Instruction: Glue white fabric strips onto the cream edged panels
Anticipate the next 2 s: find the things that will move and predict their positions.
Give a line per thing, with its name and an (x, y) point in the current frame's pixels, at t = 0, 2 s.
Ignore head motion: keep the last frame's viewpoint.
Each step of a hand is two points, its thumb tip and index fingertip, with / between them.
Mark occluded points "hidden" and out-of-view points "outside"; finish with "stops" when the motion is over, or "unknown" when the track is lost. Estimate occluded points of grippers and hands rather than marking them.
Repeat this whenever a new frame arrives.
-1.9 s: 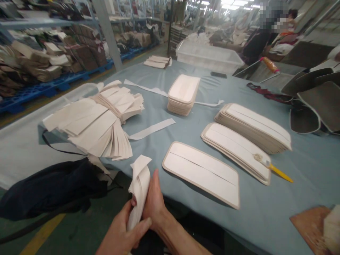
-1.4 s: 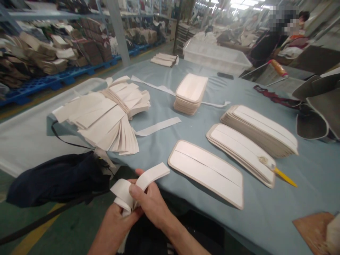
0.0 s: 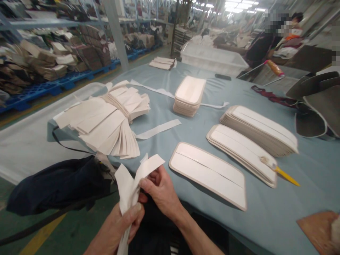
bunch of cream fabric strips: (129, 195) (108, 198)
thin white strip: (142, 167) (151, 151)
left hand: (138, 200)/(141, 201) (121, 195)/(124, 186)
right hand: (138, 182)/(144, 166) (158, 117)/(160, 123)

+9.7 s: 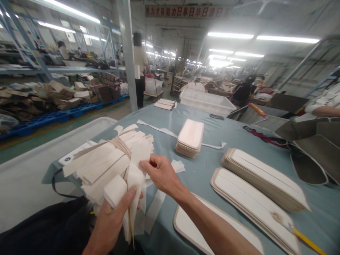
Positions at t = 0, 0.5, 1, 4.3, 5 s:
bunch of cream fabric strips: (122, 193) (122, 190) (122, 188) (131, 180) hidden
thin white strip: (136, 170) (157, 174) hidden hidden hidden

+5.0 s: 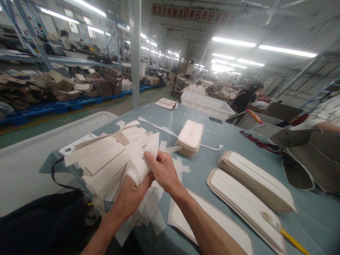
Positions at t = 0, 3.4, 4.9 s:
bunch of cream fabric strips: hidden (140, 162) (145, 137)
thin white strip: hidden (164, 142) (185, 142)

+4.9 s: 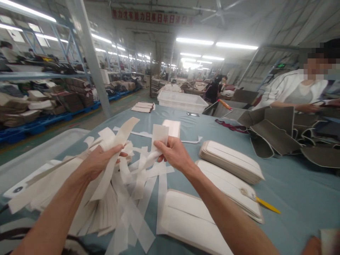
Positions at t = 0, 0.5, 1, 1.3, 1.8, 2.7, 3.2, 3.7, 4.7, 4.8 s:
bunch of cream fabric strips: (112, 152) (117, 159) (106, 134) (98, 165) (88, 176) (101, 192) (95, 191) (89, 191) (103, 183) (101, 183)
thin white strip: (155, 147) (148, 152) (157, 137) (144, 155) hidden hidden hidden hidden hidden hidden
thin white strip: hidden hidden hidden hidden hidden (117, 207) (115, 206) (133, 194) hidden hidden
left hand: (127, 146)/(124, 148) (135, 143)/(137, 143) (123, 131)/(121, 132) (122, 152)/(119, 149) (113, 171)/(109, 171) (119, 183)/(120, 174) unknown
right hand: (154, 142)/(157, 152) (138, 148)/(150, 152) (143, 126)/(158, 131) (141, 145)/(154, 146) (135, 150)/(139, 163) (114, 175)/(128, 182) (126, 171)/(131, 182) (135, 157)/(142, 168) (121, 170)/(135, 180) (125, 168)/(133, 181)

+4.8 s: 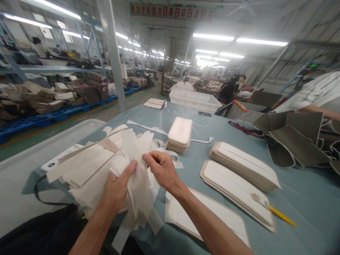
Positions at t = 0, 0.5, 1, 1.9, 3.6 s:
bunch of cream fabric strips: (121, 166) (116, 164) (122, 160) (114, 163) (106, 164)
thin white strip: (141, 174) (155, 165) hidden hidden hidden
thin white strip: hidden hidden (143, 164) (153, 157) hidden
left hand: (138, 161)/(134, 155) (131, 156)/(124, 150) (138, 153)/(134, 148) (128, 158)/(128, 162) (123, 166)/(123, 171)
right hand: (143, 156)/(149, 169) (159, 142)/(162, 154) (146, 144)/(151, 155) (153, 138)/(159, 148) (157, 140)/(159, 151)

